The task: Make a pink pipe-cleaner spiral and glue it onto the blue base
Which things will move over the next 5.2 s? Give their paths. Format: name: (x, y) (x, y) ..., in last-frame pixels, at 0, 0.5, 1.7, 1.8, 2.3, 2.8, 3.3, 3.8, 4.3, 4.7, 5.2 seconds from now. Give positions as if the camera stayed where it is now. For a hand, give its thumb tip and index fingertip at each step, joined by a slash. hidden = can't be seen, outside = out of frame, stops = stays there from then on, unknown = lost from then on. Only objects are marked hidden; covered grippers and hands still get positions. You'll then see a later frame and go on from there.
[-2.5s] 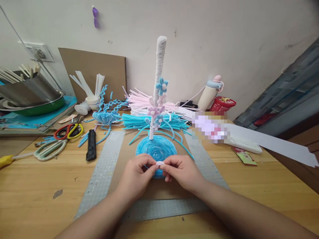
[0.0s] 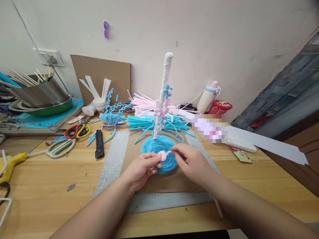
pink pipe-cleaner spiral: (162, 156) (155, 154) (162, 152) (162, 152) (167, 145) (165, 146) (167, 146) (167, 150) (163, 146) (164, 146) (155, 141)
pink pipe cleaner: (212, 193) (213, 186) (219, 193) (220, 192) (216, 195) (215, 196) (219, 201) (205, 168) (194, 143) (188, 150) (181, 145)
left hand: (163, 156)/(163, 159) (158, 153)/(155, 158) (166, 151)/(162, 143) (166, 153)/(159, 146) (169, 147)/(163, 153) (167, 147)/(162, 151) (170, 147)/(164, 154) (170, 149)/(164, 160) (163, 146)/(159, 158) (164, 146)/(165, 158) (158, 142)/(154, 152)
right hand: (174, 154)/(170, 155) (173, 151)/(174, 155) (172, 149)/(173, 154) (172, 150)/(174, 156) (171, 157)/(169, 159) (170, 156)/(167, 159) (171, 154)/(170, 158) (175, 152)/(172, 153) (175, 148)/(170, 150) (170, 155)/(166, 154) (186, 141)/(182, 148)

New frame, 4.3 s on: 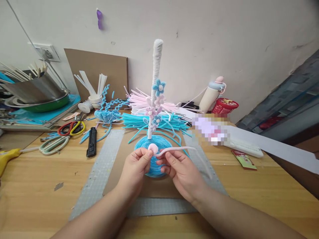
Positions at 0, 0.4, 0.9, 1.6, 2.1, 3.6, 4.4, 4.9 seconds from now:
pink pipe-cleaner spiral: (153, 149) (154, 150) (145, 144) (158, 155) (160, 159) hidden (162, 157) (161, 159)
pink pipe cleaner: (187, 148) (180, 156) (172, 150) (175, 141) (164, 134) (128, 174) (156, 125) (156, 126)
left hand: (153, 150)/(148, 162) (154, 150)/(155, 162) (148, 145)/(144, 155) (159, 155)/(153, 165) (161, 160)/(157, 167) (153, 169)/(155, 173) (160, 160)/(157, 161) (159, 160)/(159, 162)
right hand: (165, 153)/(160, 154) (159, 160)/(155, 158) (178, 145)/(173, 153) (165, 156)/(165, 158) (166, 156)/(164, 161) (164, 172)/(153, 166) (162, 156)/(158, 157) (162, 157)/(157, 159)

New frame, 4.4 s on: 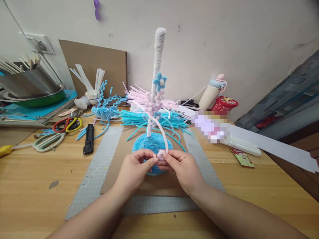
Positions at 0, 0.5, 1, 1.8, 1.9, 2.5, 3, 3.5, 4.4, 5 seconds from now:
pink pipe-cleaner spiral: (161, 155) (160, 157) (164, 153) (159, 160) (159, 160) (161, 161) (160, 162) (159, 162) (159, 162) (160, 169)
pink pipe cleaner: (156, 121) (155, 123) (160, 121) (154, 125) (151, 126) (151, 126) (147, 129) (132, 145) (151, 125) (149, 131)
left hand: (159, 157)/(156, 159) (158, 158)/(158, 160) (161, 160)/(158, 165) (159, 157)/(159, 158) (158, 158)/(159, 158) (156, 160)/(163, 160) (155, 162)/(158, 169) (153, 165)/(157, 169) (159, 159)/(156, 157) (158, 164)/(162, 169)
right hand: (162, 154)/(157, 155) (161, 155)/(156, 157) (165, 151)/(160, 154) (161, 158)/(156, 162) (161, 159)/(156, 162) (161, 157)/(157, 164) (159, 158)/(157, 166) (161, 165)/(160, 175) (158, 155)/(156, 164) (158, 164)/(158, 171)

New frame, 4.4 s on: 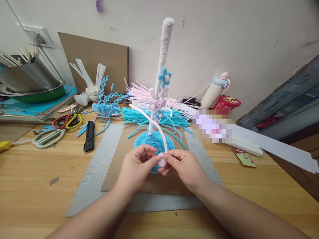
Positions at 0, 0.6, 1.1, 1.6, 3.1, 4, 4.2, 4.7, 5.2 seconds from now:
pink pipe-cleaner spiral: (161, 161) (162, 167) (162, 171) (165, 165) (164, 156) (162, 153) (159, 151) (155, 147) (158, 148)
pink pipe cleaner: (154, 122) (152, 129) (140, 140) (116, 171) (177, 180) (172, 174) (162, 161) (186, 154) (181, 144)
left hand: (161, 157)/(159, 155) (160, 162)/(164, 168) (145, 152)/(149, 150) (157, 158)/(160, 159) (169, 159)/(165, 163) (164, 155)/(164, 157) (160, 152)/(159, 154) (156, 149)/(155, 150) (159, 151)/(158, 155)
right hand: (161, 153)/(158, 162) (160, 162)/(161, 169) (158, 169)/(163, 178) (162, 160)/(164, 170) (167, 152)/(166, 163) (165, 152)/(164, 163) (162, 155)/(158, 148) (160, 155)/(158, 155) (166, 149)/(164, 153)

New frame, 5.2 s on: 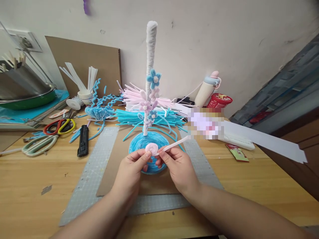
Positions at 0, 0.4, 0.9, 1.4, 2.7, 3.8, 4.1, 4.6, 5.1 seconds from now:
pink pipe-cleaner spiral: (152, 149) (153, 150) (152, 151) (154, 152) (156, 162) (159, 167) (158, 163) (158, 155) (156, 155)
pink pipe cleaner: (174, 144) (186, 147) (173, 143) (175, 136) (149, 147) (154, 161) (144, 180) (159, 173) (158, 173)
left hand: (153, 152)/(152, 156) (153, 153)/(154, 156) (153, 152)/(154, 158) (154, 153)/(154, 159) (152, 162)/(153, 170) (152, 161)/(153, 167) (155, 162)/(152, 169) (160, 159)/(155, 162) (159, 157)/(157, 159)
right hand: (159, 150)/(158, 154) (162, 151)/(161, 154) (161, 150)/(159, 152) (162, 148)/(160, 150) (156, 160)/(156, 168) (155, 164)/(160, 170) (155, 160)/(159, 166) (157, 153)/(158, 158) (157, 154)/(155, 157)

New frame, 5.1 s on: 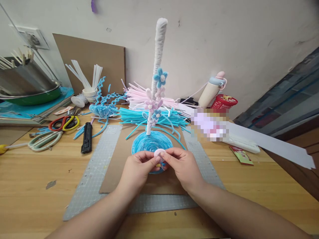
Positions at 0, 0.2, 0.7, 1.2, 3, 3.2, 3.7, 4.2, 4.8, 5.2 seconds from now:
pink pipe-cleaner spiral: (159, 154) (159, 154) (160, 158) (161, 159) (162, 160) (160, 158) (150, 148) stops
pink pipe cleaner: (161, 172) (161, 172) (160, 172) (160, 173) (160, 174) (159, 172) (149, 159) (154, 152) (153, 150) hidden
left hand: (163, 156)/(160, 158) (162, 155)/(160, 157) (161, 157)/(158, 162) (162, 158)/(159, 164) (164, 159)/(160, 164) (162, 157)/(158, 162) (151, 149)/(149, 152) (150, 147)/(146, 152) (150, 147)/(148, 153) (151, 148)/(150, 152)
right hand: (161, 153)/(158, 156) (161, 153)/(159, 157) (183, 123)/(180, 132) (196, 117)/(194, 116) unknown

